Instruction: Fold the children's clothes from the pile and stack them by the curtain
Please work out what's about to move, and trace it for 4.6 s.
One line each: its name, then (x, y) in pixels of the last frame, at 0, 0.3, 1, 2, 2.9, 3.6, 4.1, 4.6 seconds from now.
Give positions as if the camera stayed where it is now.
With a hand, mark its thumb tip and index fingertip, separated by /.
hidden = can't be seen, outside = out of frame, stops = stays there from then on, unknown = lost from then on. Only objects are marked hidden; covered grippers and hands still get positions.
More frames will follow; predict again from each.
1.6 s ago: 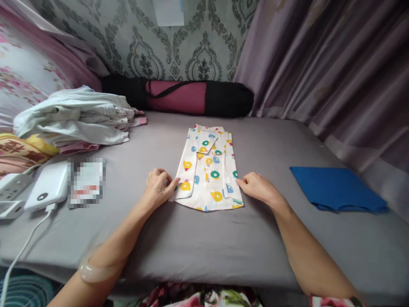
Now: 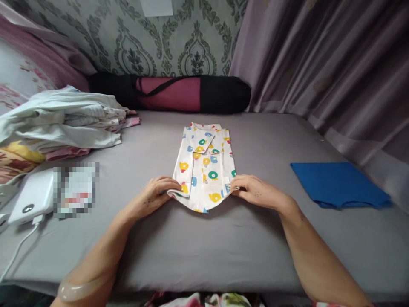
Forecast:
white child's shirt with colorful letters: (205, 167) (206, 157) (206, 155) stops
left hand: (176, 192)/(183, 189) (175, 179)/(175, 184) (181, 169)/(176, 172) (182, 177)/(190, 170) (166, 169)/(174, 164) (166, 169)/(173, 162) (201, 167)/(199, 157) (198, 167)/(191, 156)
right hand: (235, 193)/(230, 197) (236, 181)/(238, 187) (234, 173)/(236, 174) (212, 182)/(199, 170) (195, 183)/(183, 173) (185, 181)/(177, 166) (205, 170)/(206, 156) (215, 166)/(218, 153)

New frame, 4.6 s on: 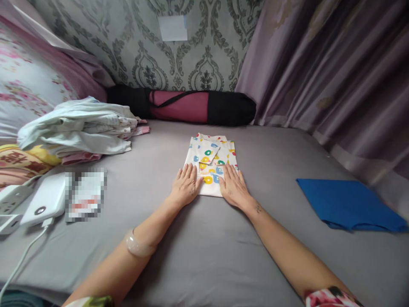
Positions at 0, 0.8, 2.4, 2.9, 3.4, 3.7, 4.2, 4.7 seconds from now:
white child's shirt with colorful letters: (212, 164) (212, 164) (212, 158) (214, 193) (213, 185) stops
left hand: (202, 179)/(197, 167) (204, 182)/(203, 171) (184, 179)/(194, 173) (175, 211)/(179, 216) (190, 172)/(191, 172) (189, 165)/(189, 170) (191, 167)/(190, 169) (188, 166)/(182, 167)
right hand: (220, 179)/(223, 165) (223, 176)/(224, 163) (247, 179)/(230, 176) (268, 224)/(258, 231) (239, 184)/(237, 185) (237, 177)/(237, 179) (239, 172)/(239, 179) (241, 174)/(243, 182)

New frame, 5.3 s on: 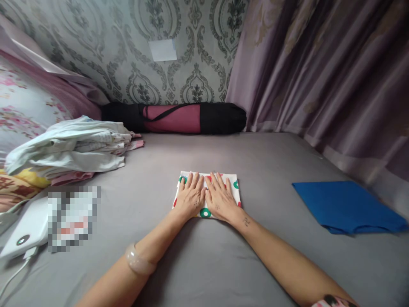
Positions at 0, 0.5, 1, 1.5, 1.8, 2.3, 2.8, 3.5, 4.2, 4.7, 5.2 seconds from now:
left hand: (204, 190)/(203, 178) (201, 190)/(189, 177) (187, 188)/(186, 178) (186, 190)/(185, 179) (182, 188)/(186, 178) (179, 187)/(185, 178) (171, 182)/(178, 175) (166, 181)/(172, 174) (185, 191)/(194, 181) (197, 197)/(195, 183) (196, 183)/(195, 178)
right hand: (207, 192)/(206, 177) (214, 189)/(223, 176) (222, 188)/(229, 175) (215, 189)/(221, 177) (204, 189)/(209, 176) (197, 191)/(203, 178) (187, 190)/(193, 176) (168, 194)/(175, 178) (190, 194)/(194, 180) (204, 192)/(209, 178) (217, 187)/(225, 175)

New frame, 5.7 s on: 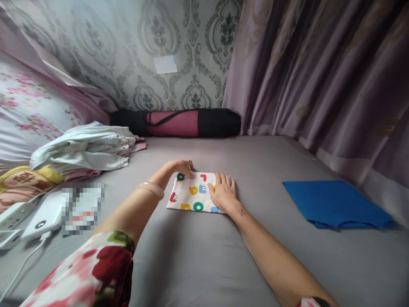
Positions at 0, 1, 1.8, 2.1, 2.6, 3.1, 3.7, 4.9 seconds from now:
white child's shirt with colorful letters: (200, 192) (202, 203) (201, 181) stops
left hand: (192, 179)/(192, 171) (181, 190)/(179, 185) (172, 193)/(185, 192) (178, 192)/(184, 194) (196, 186)/(191, 175) (189, 182)/(185, 175) (179, 177)/(182, 172) (176, 173)/(181, 168)
right hand: (211, 184)/(217, 173) (237, 196)/(233, 198) (229, 188)/(217, 191) (229, 186)/(218, 190) (205, 178)/(209, 168) (201, 175)/(206, 168) (188, 177)/(192, 168) (189, 175)/(191, 166)

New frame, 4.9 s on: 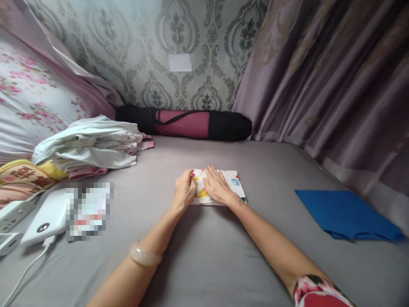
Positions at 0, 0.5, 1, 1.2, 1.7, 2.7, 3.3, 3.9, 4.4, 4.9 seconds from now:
white child's shirt with colorful letters: (216, 187) (216, 187) (216, 187) (216, 187) (216, 187) (216, 188) (216, 189) (215, 189) (212, 190) (246, 190)
left hand: (192, 176)/(195, 171) (209, 181)/(208, 173) (211, 181)/(210, 173) (211, 179)/(210, 172) (206, 178)/(202, 170) (200, 176)/(194, 168) (192, 185)/(189, 187) (196, 182)/(191, 183) unknown
right hand: (204, 179)/(205, 169) (212, 183)/(211, 173) (215, 181)/(214, 172) (216, 181)/(217, 171) (222, 179)/(227, 171) (230, 177)/(230, 170) (239, 184)/(242, 190) (237, 190)/(235, 187) (236, 184)/(236, 185) (273, 192)/(270, 186)

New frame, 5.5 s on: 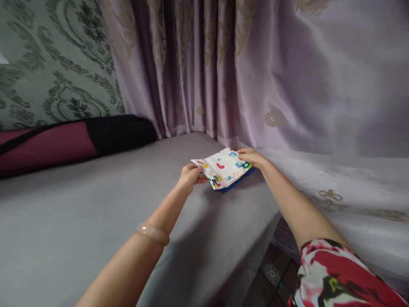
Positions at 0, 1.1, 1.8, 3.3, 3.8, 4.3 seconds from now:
left hand: (204, 169)/(204, 168) (215, 171)/(206, 170) (215, 175)/(212, 171) (63, 212)/(65, 208) (1, 241)/(9, 236) outside/(5, 237)
right hand: (238, 160)/(232, 156) (244, 161)/(241, 159) (224, 160)/(227, 156) unknown

